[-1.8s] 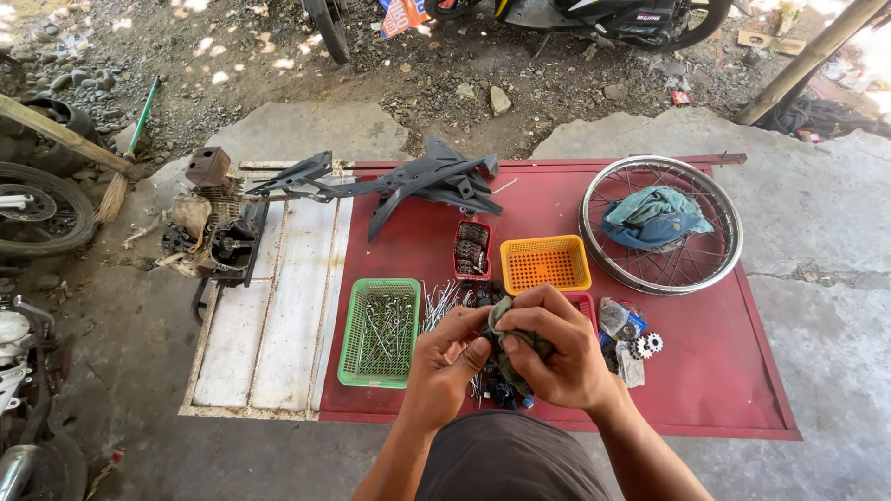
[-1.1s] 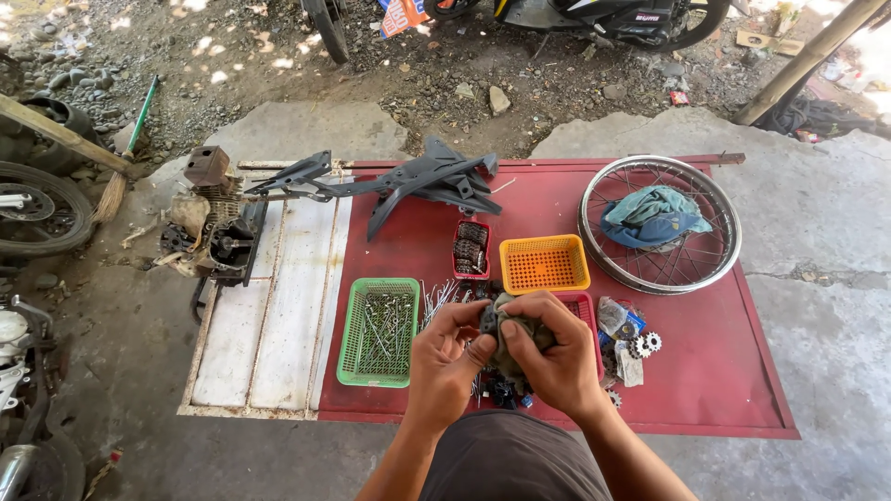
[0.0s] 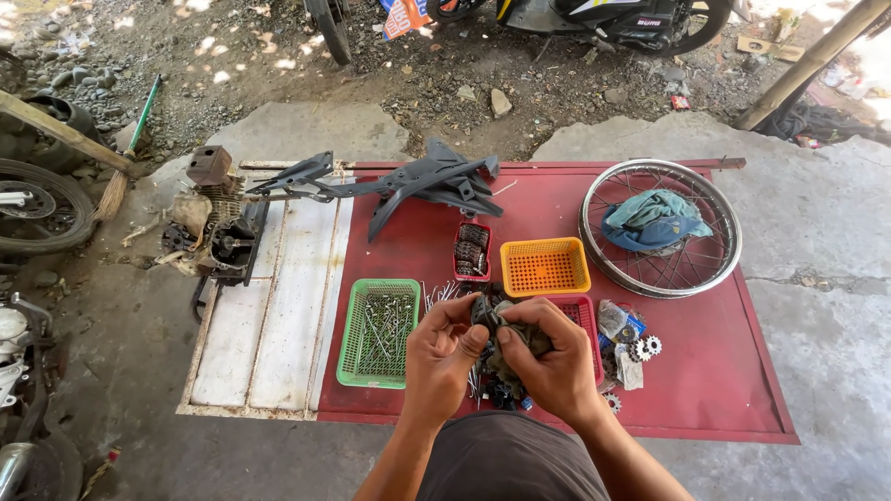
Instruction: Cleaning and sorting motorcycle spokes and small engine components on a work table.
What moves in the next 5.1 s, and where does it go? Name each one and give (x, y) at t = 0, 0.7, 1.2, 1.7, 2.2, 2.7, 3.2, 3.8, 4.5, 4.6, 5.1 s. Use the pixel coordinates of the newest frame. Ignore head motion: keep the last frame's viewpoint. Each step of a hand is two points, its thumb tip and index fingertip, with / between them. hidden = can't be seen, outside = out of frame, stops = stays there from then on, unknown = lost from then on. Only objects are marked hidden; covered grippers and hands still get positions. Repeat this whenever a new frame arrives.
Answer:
olive green cleaning rag: (510, 351) (545, 347) (585, 343) (567, 333) (507, 336) (444, 308) (442, 297) (443, 289) (450, 301) (450, 302) (454, 307)
small black plastic component: (483, 315) (513, 333) (554, 365) (549, 356) (563, 355) stops
left hand: (488, 333)/(483, 300) (524, 335)/(518, 295) (569, 334)/(565, 321) (553, 334)/(548, 325) (466, 335)/(464, 334) (428, 288)/(427, 282) (444, 284)/(426, 279) (438, 280)/(435, 279) (442, 288)/(440, 294) stops
right hand: (505, 338)/(504, 322) (545, 323)/(544, 306) (584, 327)/(581, 319) (562, 319)/(562, 317) (505, 323)/(502, 325) (443, 297)/(444, 301) (444, 287)/(444, 292) (445, 277)/(446, 279) (449, 288)/(455, 293) stops

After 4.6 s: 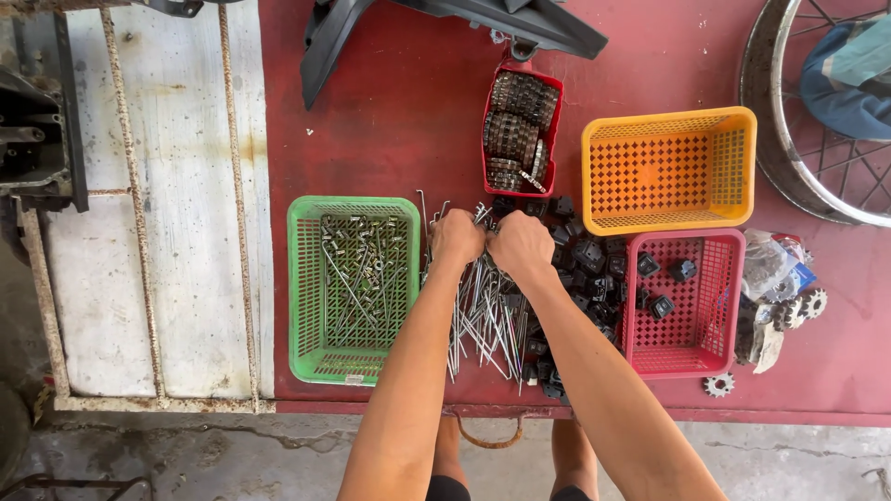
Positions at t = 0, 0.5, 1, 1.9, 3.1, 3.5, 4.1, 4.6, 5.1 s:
olive green cleaning rag: (498, 264) (506, 275) (507, 275) (519, 298) (516, 435) outside outside outside outside
bunch of silver spokes: (482, 281) (484, 283) (481, 283) (496, 307) (484, 465) outside outside outside outside
left hand: (479, 228)/(475, 227) (484, 233)/(481, 235) (484, 237)/(486, 237) (493, 258)/(501, 247) (490, 407)/(500, 396) outside outside outside outside
right hand: (496, 237)/(502, 246) (490, 242)/(493, 242) (494, 243)/(501, 234) (510, 267)/(515, 251) (503, 406)/(495, 395) outside outside outside outside

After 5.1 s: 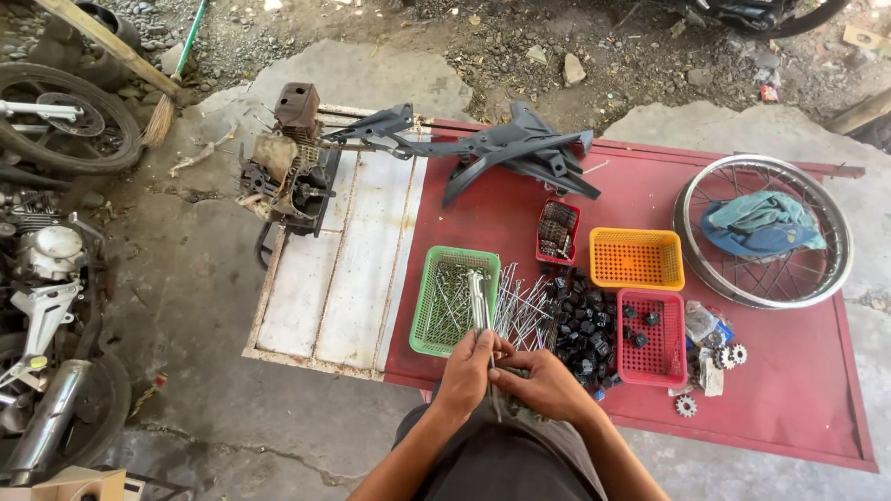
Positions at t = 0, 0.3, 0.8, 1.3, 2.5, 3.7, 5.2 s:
olive green cleaning rag: (522, 409) (568, 351) (585, 381) (526, 354) (430, 363) (435, 358) (424, 357)
bunch of silver spokes: (484, 334) (516, 334) (547, 384) (471, 372) (399, 355) (396, 356) (385, 346)
single metal spoke: hidden hidden hidden (516, 337) (438, 343) (439, 355) (442, 313)
left hand: (487, 336)/(502, 350) (529, 348)/(529, 360) (554, 387)/(562, 398) (489, 372)/(494, 380) (429, 373)/(426, 362) (427, 383)/(418, 376) (419, 366)/(418, 352)
right hand: (497, 379)/(492, 379) (547, 332)/(539, 323) (564, 359)/(561, 365) (521, 320)/(511, 323) (420, 354)/(416, 352) (432, 345)/(428, 347) (420, 338)/(410, 335)

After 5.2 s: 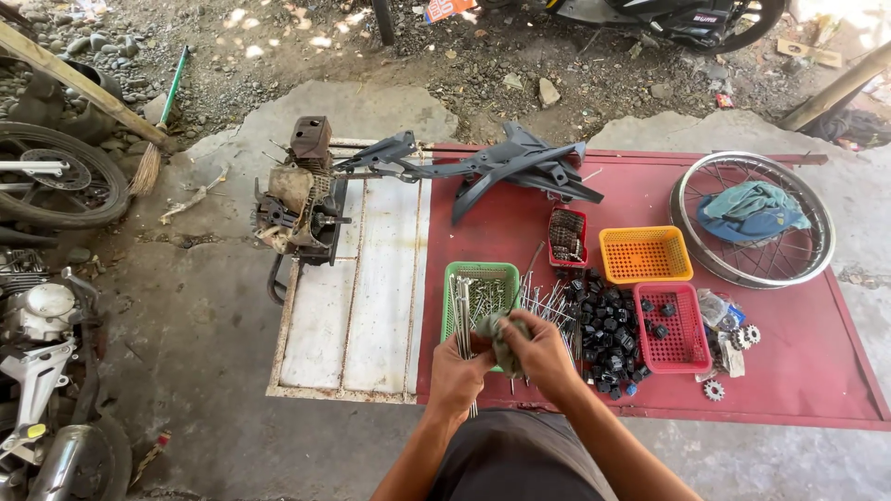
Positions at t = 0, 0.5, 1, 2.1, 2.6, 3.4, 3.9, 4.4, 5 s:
olive green cleaning rag: (507, 342) (523, 316) (532, 304) (532, 305) (531, 307) (504, 330) (533, 293) (537, 292) (534, 299)
bunch of silver spokes: (464, 338) (467, 347) (471, 353) (471, 351) (472, 347) (472, 358) (477, 354) stops
single metal spoke: (518, 298) (515, 336) (518, 337) (517, 337) (518, 335) (516, 304) (518, 335) stops
left hand: (502, 352)/(497, 340) (501, 367)/(486, 364) (501, 373)/(486, 372) (498, 373)/(485, 371) (501, 368)/(485, 366) (504, 369)/(497, 366) (500, 371)/(505, 373) (498, 368)/(502, 368) (497, 363)/(503, 364)
right hand: (501, 324)/(488, 323) (531, 297)/(514, 297) (544, 283)/(530, 283) (547, 284)/(533, 289) (544, 287)/(529, 289) (509, 317)/(502, 322) (548, 276)/(535, 268) (555, 276)/(541, 266) (556, 287)/(541, 276)

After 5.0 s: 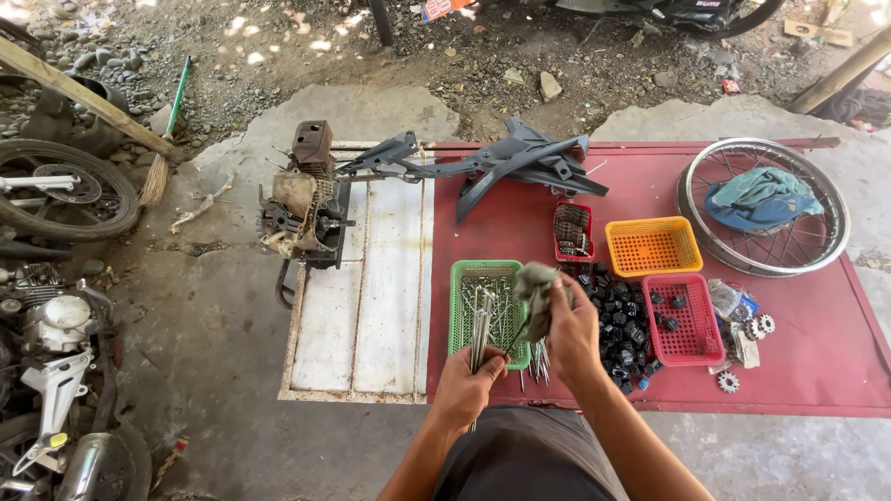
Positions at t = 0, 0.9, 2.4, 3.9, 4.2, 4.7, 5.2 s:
olive green cleaning rag: (536, 296) (532, 291) (497, 340) (521, 303) (497, 338) stops
bunch of silver spokes: (479, 348) (481, 358) (463, 341) (464, 344) (458, 343) (458, 337) (457, 333)
single metal spoke: (522, 328) (519, 334) (501, 293) (511, 322) (500, 299) (497, 293) (495, 289)
left hand: (502, 362)/(507, 362) (504, 376)/(508, 375) (498, 357)/(495, 344) (495, 366)/(476, 365) (495, 360)/(481, 360) (498, 357)/(488, 343) (496, 354)/(479, 346)
right hand: (557, 283)/(542, 273) (540, 283)/(532, 278) (494, 332)/(491, 330) (525, 288)/(517, 292) (493, 329)/(487, 327) (489, 340)/(487, 336) (489, 332)/(487, 335)

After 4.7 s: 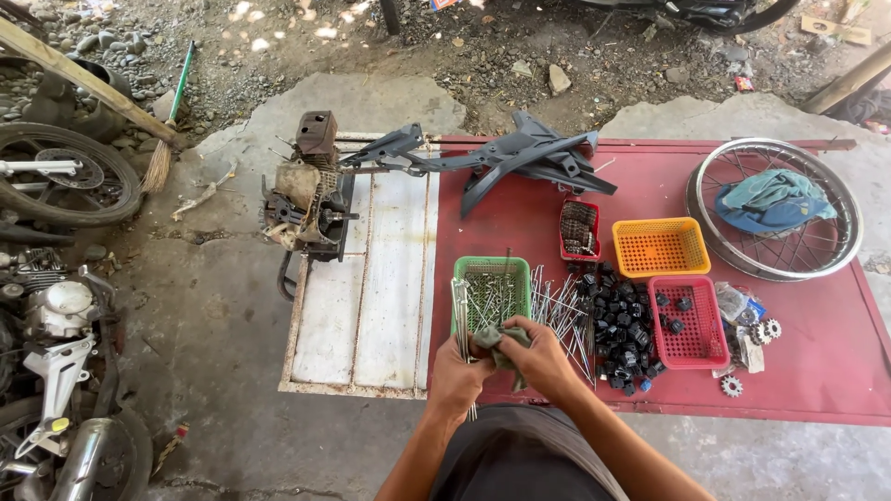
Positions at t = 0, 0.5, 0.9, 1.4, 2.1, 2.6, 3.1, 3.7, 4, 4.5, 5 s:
olive green cleaning rag: (501, 347) (504, 346) (503, 333) (506, 334) (501, 313) (520, 313) (503, 320) (539, 307) (561, 314) (574, 334) (555, 283)
bunch of silver spokes: (462, 338) (461, 334) (464, 338) (450, 325) (445, 300) (448, 299) (478, 303) (490, 323) (535, 335) (545, 340) (497, 332)
single metal spoke: (504, 298) (502, 294) (511, 299) (513, 287) (478, 290) (481, 284) hidden hidden hidden hidden hidden
left hand: (502, 360)/(492, 345) (500, 357)/(484, 349) (500, 356)/(481, 354) (469, 324)/(474, 335) (448, 302)/(461, 306) (451, 302)/(461, 304) (480, 309)/(488, 317) (493, 326)/(504, 335) (543, 335)/(554, 358) (570, 346)/(566, 352) (516, 358)/(516, 351)
right hand: (494, 342)/(491, 338) (494, 335)/(491, 337) (506, 317)/(494, 325) (500, 326)/(501, 320) (493, 313)/(497, 311) (505, 310)/(511, 310) (494, 300)/(492, 299) (534, 293)/(530, 296) (559, 294)/(556, 298) (566, 331)/(556, 331) (562, 275)/(548, 276)

